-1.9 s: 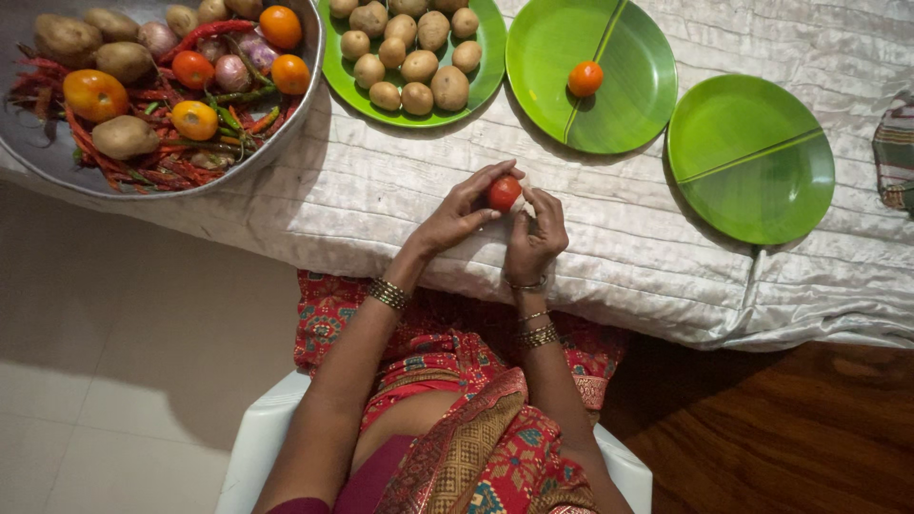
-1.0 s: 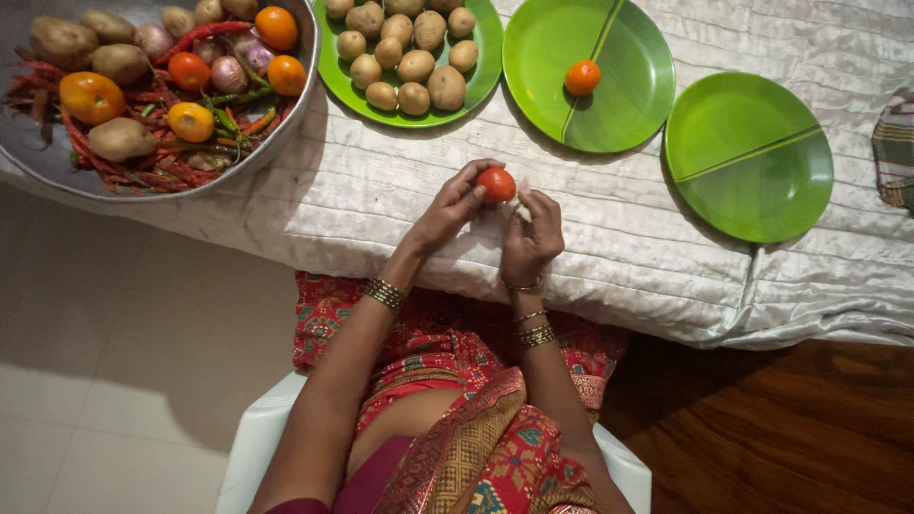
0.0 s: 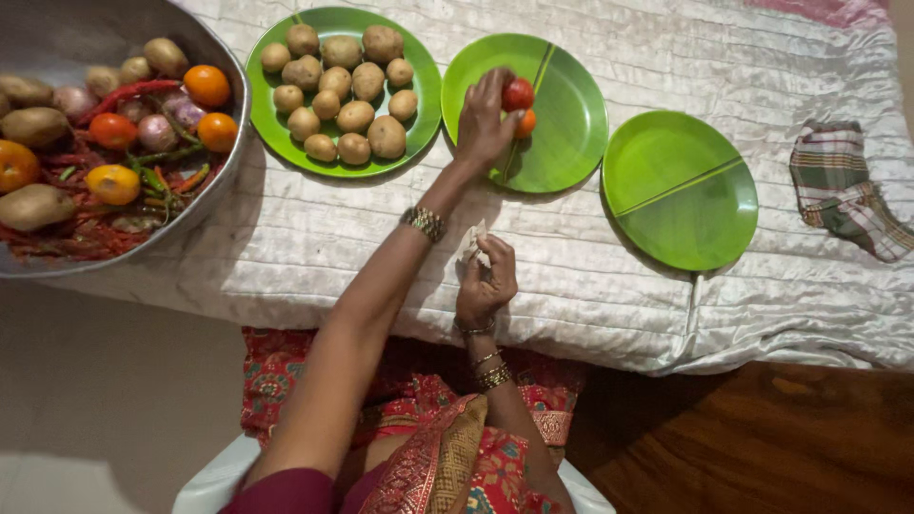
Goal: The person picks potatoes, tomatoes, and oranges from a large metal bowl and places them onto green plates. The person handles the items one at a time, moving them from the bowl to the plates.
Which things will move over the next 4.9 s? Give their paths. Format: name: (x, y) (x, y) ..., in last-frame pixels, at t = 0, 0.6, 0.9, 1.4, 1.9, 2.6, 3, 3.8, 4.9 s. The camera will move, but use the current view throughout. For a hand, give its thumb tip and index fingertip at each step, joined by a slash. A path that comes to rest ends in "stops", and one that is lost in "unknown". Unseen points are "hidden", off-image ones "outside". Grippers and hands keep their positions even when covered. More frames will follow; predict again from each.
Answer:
red tomato: (517, 94) (536, 99) (524, 109) stops
small orange tomato: (217, 131) (217, 131) (217, 131) (217, 131) (333, 173) (453, 216) (443, 219) (426, 207) (434, 223)
small white wiping cloth: (473, 246) (472, 251) (479, 253) (473, 263) (467, 258) (494, 249) (475, 213) (436, 225) (451, 219)
left hand: (523, 119)/(517, 80) (522, 107)/(544, 87) (520, 123)/(544, 82) (281, 94)/(289, 68) (210, 146)/(211, 140) (457, 228)/(456, 189) (444, 234)/(449, 204) (433, 229)/(428, 188) (442, 246)/(434, 204)
right hand: (474, 252)/(478, 237) (469, 257)/(473, 241) (481, 257)/(485, 240) (478, 261)/(478, 245) (471, 257)/(471, 241) (486, 251)/(513, 232) (468, 218)/(478, 201) (442, 237)/(433, 208) (455, 230)/(450, 207)

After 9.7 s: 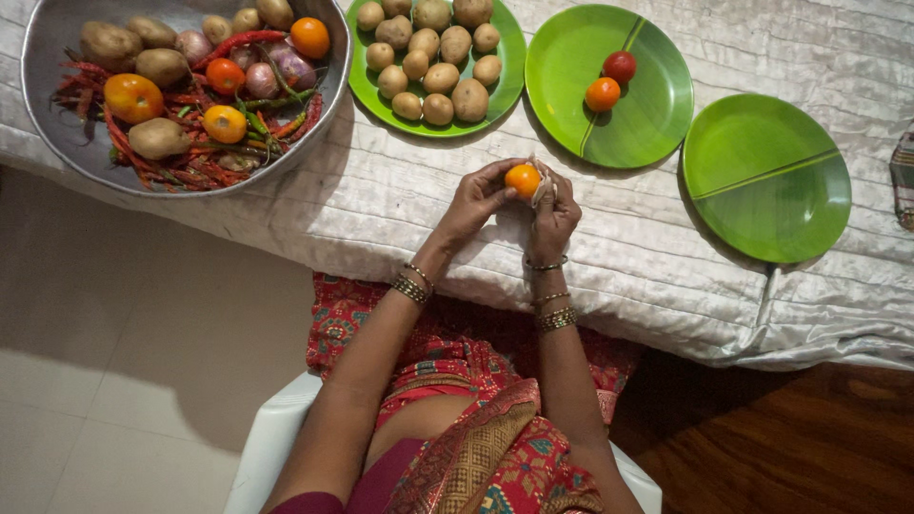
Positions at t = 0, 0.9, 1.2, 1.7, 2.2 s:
small white wiping cloth: (541, 187) (526, 175) (535, 183) stops
right hand: (545, 180)/(541, 161) (524, 182)/(531, 160) (538, 180)/(536, 161) stops

